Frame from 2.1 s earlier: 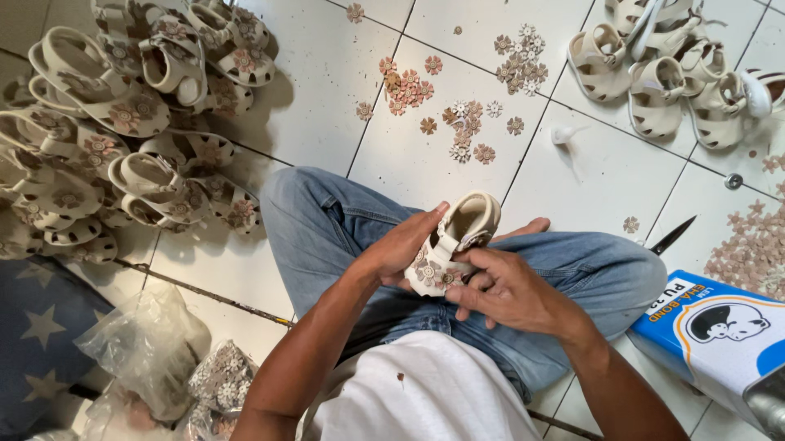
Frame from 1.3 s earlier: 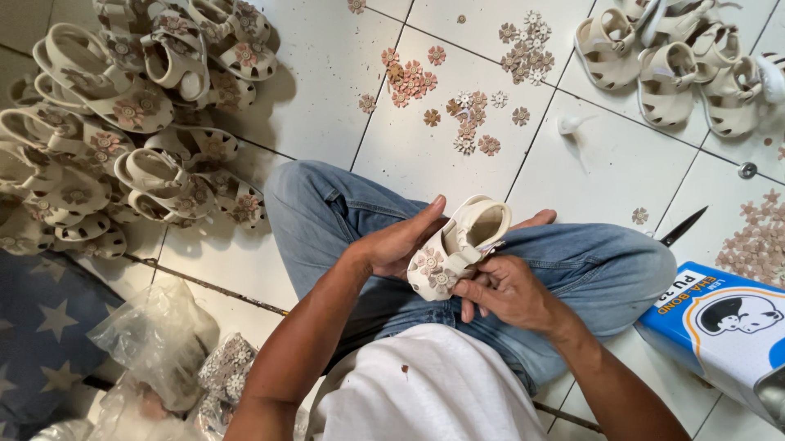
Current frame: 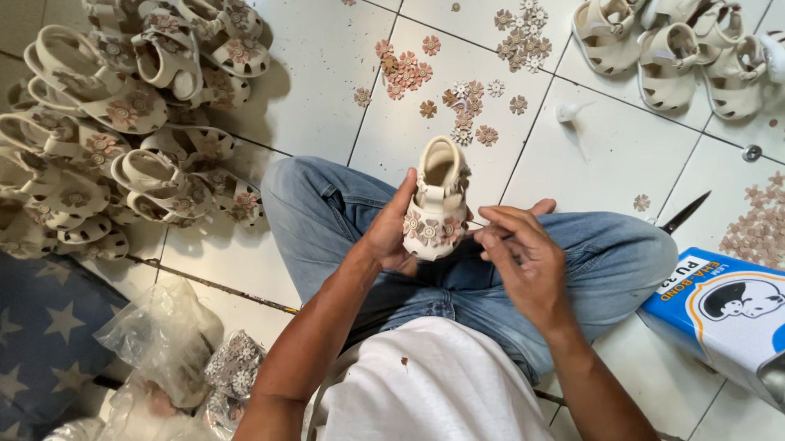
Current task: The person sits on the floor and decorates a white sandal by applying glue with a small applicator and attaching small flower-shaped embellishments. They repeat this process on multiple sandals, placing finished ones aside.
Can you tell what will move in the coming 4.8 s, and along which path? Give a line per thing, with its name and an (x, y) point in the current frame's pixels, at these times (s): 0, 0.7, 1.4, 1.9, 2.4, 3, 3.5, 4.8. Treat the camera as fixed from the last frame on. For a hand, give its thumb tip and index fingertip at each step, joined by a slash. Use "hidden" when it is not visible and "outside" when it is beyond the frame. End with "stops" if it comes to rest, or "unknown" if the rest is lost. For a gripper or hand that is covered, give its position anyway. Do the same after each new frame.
white sandal with flower decorations: (437, 202) (434, 188) (373, 236) (47, 144) (47, 123) stops
white strapped sandal: (669, 69) (669, 69) (669, 69) (669, 69) (669, 69) (672, 52) (664, 82) (446, 188)
left hand: (410, 174)/(460, 189) (394, 166)/(453, 176) (389, 194)/(420, 197) (80, 154)/(94, 148) (239, 156)/(207, 133) (510, 201)/(506, 172) (499, 191)/(488, 174) (444, 145)/(443, 146)
right hand: (485, 240)/(482, 210) (484, 241)/(482, 222) (409, 229)/(406, 207) (381, 234)/(370, 204) (459, 207)/(458, 185) (679, 69)/(706, 39) (685, 88)/(688, 84) (472, 205)/(481, 200)

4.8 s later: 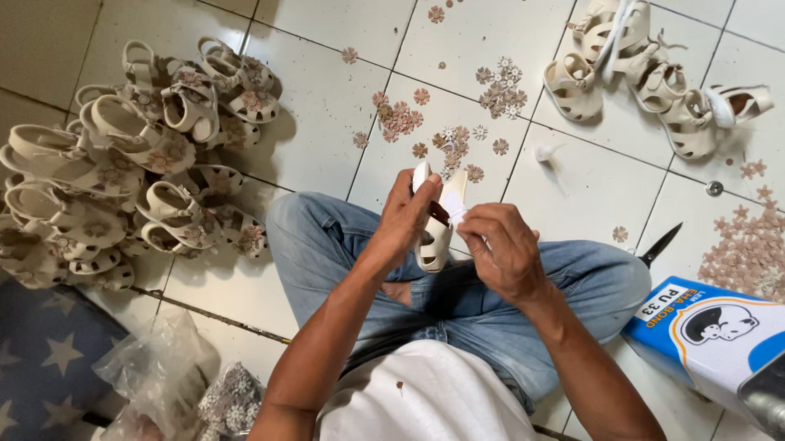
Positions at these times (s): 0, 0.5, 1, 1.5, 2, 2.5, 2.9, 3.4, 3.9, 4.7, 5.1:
white strapped sandal: (437, 218) (430, 212) (445, 219) (447, 221) (451, 225) (441, 226) (449, 237) (460, 253) (423, 222) (417, 180) (421, 180)
small white glue applicator bottle: (543, 153) (543, 153) (543, 153) (543, 153) (543, 153) (543, 153) (543, 153) (543, 153) (543, 153) (523, 180) (512, 240)
left hand: (433, 179)/(433, 181) (420, 165)/(429, 177) (443, 183)/(438, 182) (444, 187)/(435, 175) (448, 195)/(445, 180) (414, 178)/(459, 181) (443, 233)/(450, 187) (441, 259)/(452, 245) (398, 184)/(443, 192) (383, 152)/(427, 149) (378, 158)/(426, 157)
right hand: (458, 231)/(465, 226) (474, 243)/(476, 238) (463, 221)/(481, 211) (463, 221)/(473, 208) (462, 213)/(467, 214) (462, 230)/(472, 202) (458, 249)/(463, 230) (474, 262)/(474, 244) (505, 200)/(521, 189) (520, 193)/(520, 183) (515, 245)/(521, 229)

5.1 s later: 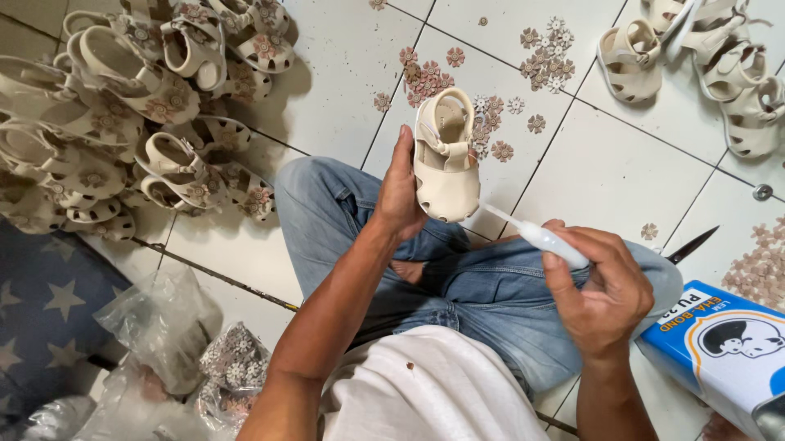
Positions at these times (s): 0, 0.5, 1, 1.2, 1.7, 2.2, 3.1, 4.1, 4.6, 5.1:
white strapped sandal: (446, 156) (446, 159) (447, 162) (448, 162) (453, 163) (449, 163) (450, 165) (442, 164) (429, 157) (407, 148)
small white glue applicator bottle: (548, 241) (522, 247) (515, 249) (514, 250) (515, 251) (520, 253) (518, 250) (515, 251) (608, 168) (599, 127)
left hand: (404, 129)/(458, 132) (404, 134)/(453, 132) (405, 136)/(456, 137) (407, 136)/(457, 135) (410, 138)/(457, 139) (407, 140)/(455, 139) (406, 140)/(457, 141) (402, 138)/(456, 142) (389, 129)/(450, 143) (368, 122)/(422, 128)
right hand: (552, 249)/(563, 233) (525, 250)/(535, 234) (518, 249)/(528, 234) (519, 255)/(527, 237) (520, 256)/(529, 241) (524, 256)/(535, 241) (520, 253)/(533, 239) (518, 255)/(530, 238) (596, 177)/(610, 166) (586, 123)/(603, 125)

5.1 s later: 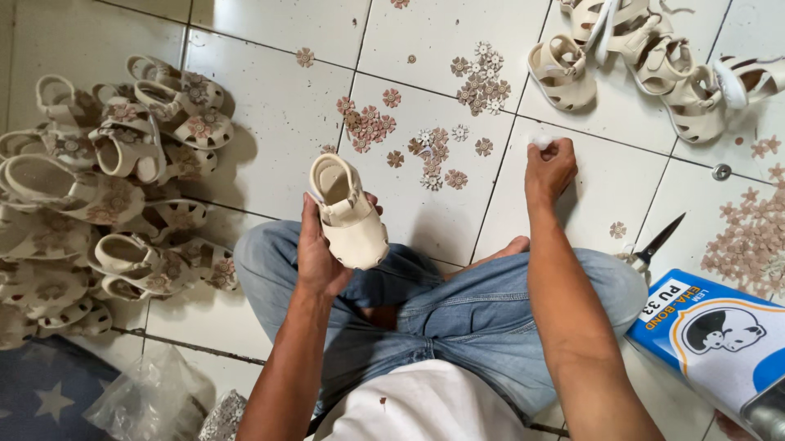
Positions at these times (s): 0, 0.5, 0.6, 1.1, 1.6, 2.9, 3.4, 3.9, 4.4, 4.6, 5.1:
white strapped sandal: (347, 212) (366, 210) (369, 215) (388, 212) (401, 223) (409, 227) (432, 258) (443, 291) (441, 287) (440, 290) (445, 294)
pinkish-beige flower embellishment: (483, 147) (483, 147) (483, 147) (455, 184) (417, 271) (426, 267) (429, 298) (426, 331) (429, 322) (426, 326) (429, 332)
left hand: (304, 195)/(358, 190) (326, 193)/(377, 192) (330, 197)/(383, 196) (347, 195)/(399, 191) (357, 206)/(410, 200) (361, 219)/(396, 203) (399, 220)/(438, 230) (425, 249)/(452, 256) (424, 246)/(449, 260) (425, 248)/(448, 257) (430, 252)/(450, 255)
right hand: (530, 140)/(547, 140) (492, 152)/(502, 142) (485, 153)/(496, 135) (471, 195)/(469, 193) (428, 275)/(434, 269) (428, 268)/(440, 277) (437, 304)/(431, 279) (425, 334)/(421, 326) (438, 329)/(432, 326) (432, 332)/(424, 323) (428, 337)/(426, 329)

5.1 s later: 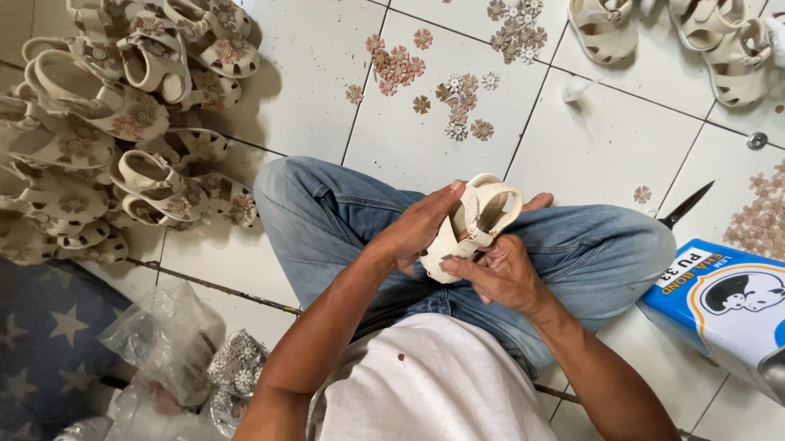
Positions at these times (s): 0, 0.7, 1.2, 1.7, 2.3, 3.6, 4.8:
white strapped sandal: (470, 228) (466, 223) (449, 173) (460, 199) (462, 203) (456, 199) (412, 156)
pinkish-beige flower embellishment: (450, 263) (449, 258) (464, 203) (456, 240) (447, 241) (441, 237) (417, 188)
left hand: (458, 181)/(474, 194) (451, 182)/(469, 195) (410, 157)/(426, 125) (436, 154)/(455, 150) (444, 152)/(465, 150) (437, 154)/(460, 154) (374, 126)/(428, 135)
right hand: (450, 267)/(447, 261) (449, 263)/(445, 257) (459, 216)/(474, 214) (457, 245)/(455, 233) (457, 247)/(450, 243) (445, 237)/(445, 233) (526, 133)/(557, 119)

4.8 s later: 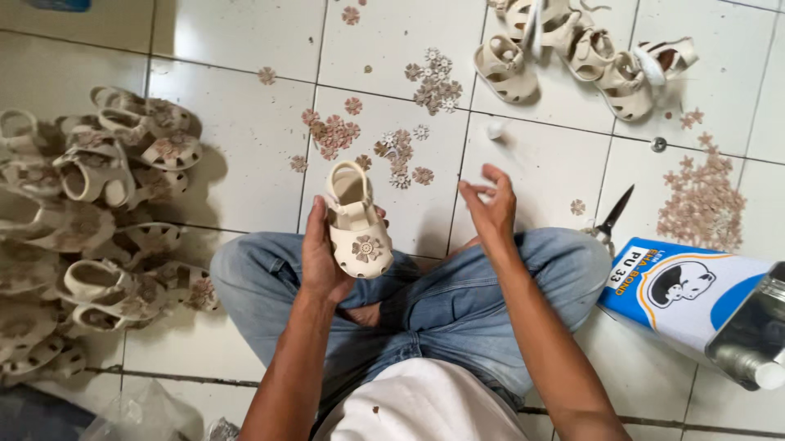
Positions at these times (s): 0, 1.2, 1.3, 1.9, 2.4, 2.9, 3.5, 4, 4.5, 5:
white strapped sandal: (356, 220) (374, 239) (376, 243) (379, 253) (380, 255) (381, 255) (386, 254) stops
small white glue applicator bottle: (495, 130) (460, 246) (458, 253) (448, 258) (448, 260) (449, 261) (456, 260) (454, 257) stops
pinkish-beige flower embellishment: (367, 249) (402, 262) (403, 266) (405, 279) (406, 278) (407, 278) (411, 278) (411, 281) stops
left hand: (315, 200)/(367, 199) (350, 221)/(345, 210) (352, 229)/(341, 207) (359, 234)/(351, 214) (358, 235)/(350, 215) (362, 236)/(351, 216) (364, 233)/(353, 216) stops
right hand: (459, 176)/(484, 159) (471, 250)/(473, 229) (467, 256)/(473, 237) (458, 259)/(468, 248) (459, 258)/(467, 249) (458, 260)/(467, 251) (465, 257)/(475, 245) (462, 259)/(470, 244) stops

